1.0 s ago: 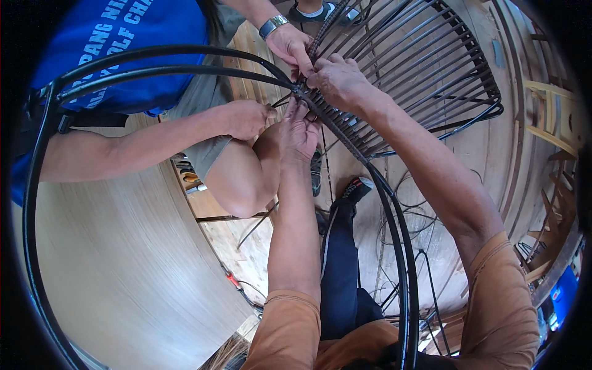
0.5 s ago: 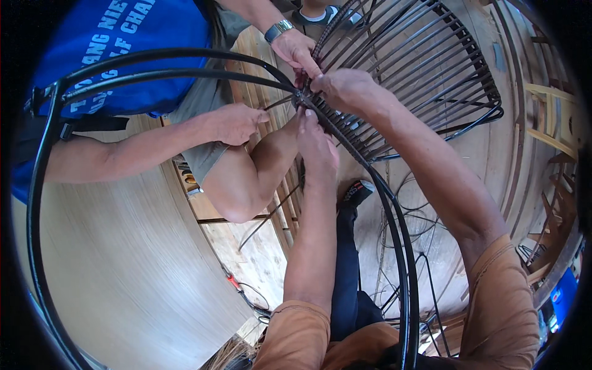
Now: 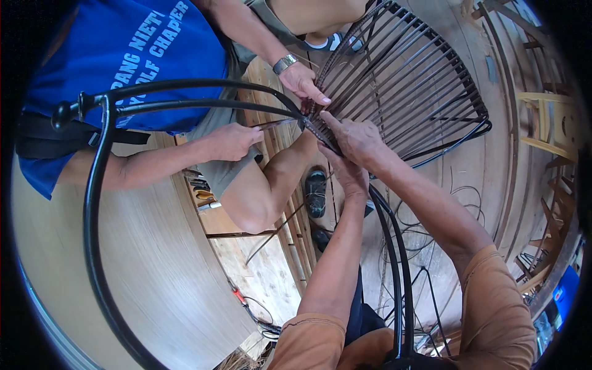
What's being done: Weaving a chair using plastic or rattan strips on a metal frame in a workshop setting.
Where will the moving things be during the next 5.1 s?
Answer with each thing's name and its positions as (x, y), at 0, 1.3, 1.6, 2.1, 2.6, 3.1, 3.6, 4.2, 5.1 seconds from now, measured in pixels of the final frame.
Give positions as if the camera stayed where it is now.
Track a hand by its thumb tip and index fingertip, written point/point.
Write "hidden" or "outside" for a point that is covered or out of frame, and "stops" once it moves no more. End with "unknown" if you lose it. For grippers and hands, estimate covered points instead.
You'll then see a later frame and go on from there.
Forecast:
black metal chair frame with woven seat: (335, 141) (341, 152) (338, 155) (336, 154) (333, 153) (315, 156) (337, 149) (336, 144) (330, 146)
long brown weaving strip: (273, 124) (273, 124) (273, 124) (211, 171) (183, 189) (167, 239) (192, 222) (224, 202) (224, 207)
left hand: (319, 148)/(339, 124) (341, 148)/(314, 145) (297, 139)/(310, 136) (291, 110)/(295, 110) (277, 101)/(280, 103) (256, 111)/(259, 108) (255, 101)/(263, 103) (268, 99)/(276, 100) (265, 113)/(270, 115)
right hand: (333, 138)/(332, 114) (379, 196)/(377, 191) (375, 202)/(373, 193) (377, 206)/(371, 190) (378, 211)/(371, 189) (372, 209)/(370, 194) (434, 44)/(440, 41) (342, 168)/(349, 140) (349, 181)/(347, 159)

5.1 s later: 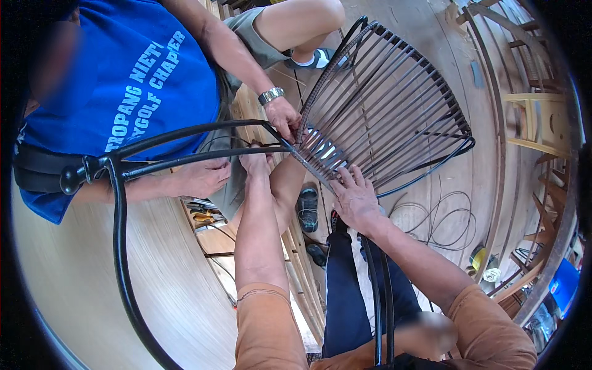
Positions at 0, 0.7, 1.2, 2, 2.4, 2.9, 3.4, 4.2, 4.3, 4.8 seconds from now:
black metal chair frame with woven seat: (319, 168) (317, 173) (317, 172) (319, 170) (322, 172) (324, 178) stops
long brown weaving strip: (222, 231) (221, 233) (225, 238) (213, 240) (218, 238) (229, 237) (249, 236) (271, 110) (264, 101) (254, 127)
left hand: (256, 138)/(261, 139) (253, 123)/(260, 123) (275, 139)/(282, 139) (288, 145)/(298, 140) (288, 144)/(304, 136) (284, 150)/(293, 144) (282, 153)/(297, 143) (281, 139)/(290, 134) (281, 139)/(290, 135) (277, 143)/(287, 135)
right hand: (338, 202)/(336, 180) (339, 203)/(333, 181) (338, 202)/(333, 179) (342, 204)/(336, 179) (341, 205)/(335, 181) (367, 201)/(366, 191) (380, 245)/(373, 242) (378, 248)/(375, 258) stops

